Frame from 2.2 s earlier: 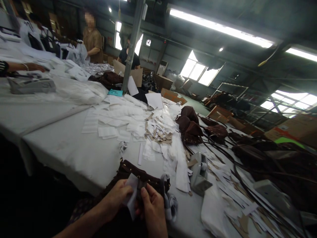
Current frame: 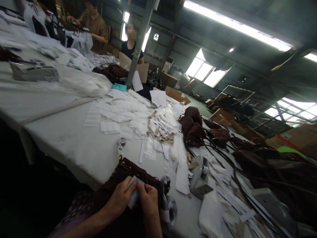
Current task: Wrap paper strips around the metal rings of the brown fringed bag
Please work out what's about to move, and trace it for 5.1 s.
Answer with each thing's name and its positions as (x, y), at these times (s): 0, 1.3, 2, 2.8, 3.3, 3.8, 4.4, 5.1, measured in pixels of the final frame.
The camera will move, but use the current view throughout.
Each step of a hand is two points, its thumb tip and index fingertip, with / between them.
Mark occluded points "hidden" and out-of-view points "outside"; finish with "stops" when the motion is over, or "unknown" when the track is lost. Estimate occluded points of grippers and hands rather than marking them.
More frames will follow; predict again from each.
left hand: (138, 181)/(135, 187) (136, 187)/(136, 190) (143, 183)/(138, 193) unknown
right hand: (138, 181)/(136, 191) (141, 183)/(138, 198) (154, 181)/(147, 196) unknown

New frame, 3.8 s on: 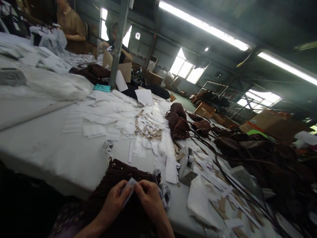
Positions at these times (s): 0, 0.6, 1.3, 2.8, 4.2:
white wrapping paper piece: (129, 190) (127, 193) (123, 187) (126, 197) (126, 189)
left hand: (132, 185)/(132, 190) (130, 188)/(132, 191) (125, 185)/(127, 187) (128, 190)/(127, 195) (129, 183)/(126, 190)
right hand: (135, 183)/(134, 192) (134, 182)/(137, 197) (130, 186)/(130, 202) (192, 180)/(191, 190) (130, 195)/(130, 194)

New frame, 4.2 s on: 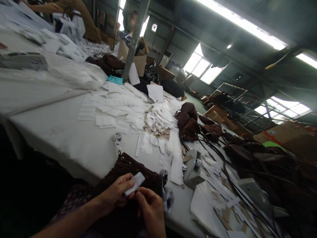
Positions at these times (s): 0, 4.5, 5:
brown fringed bag: (191, 130) (191, 130) (199, 119)

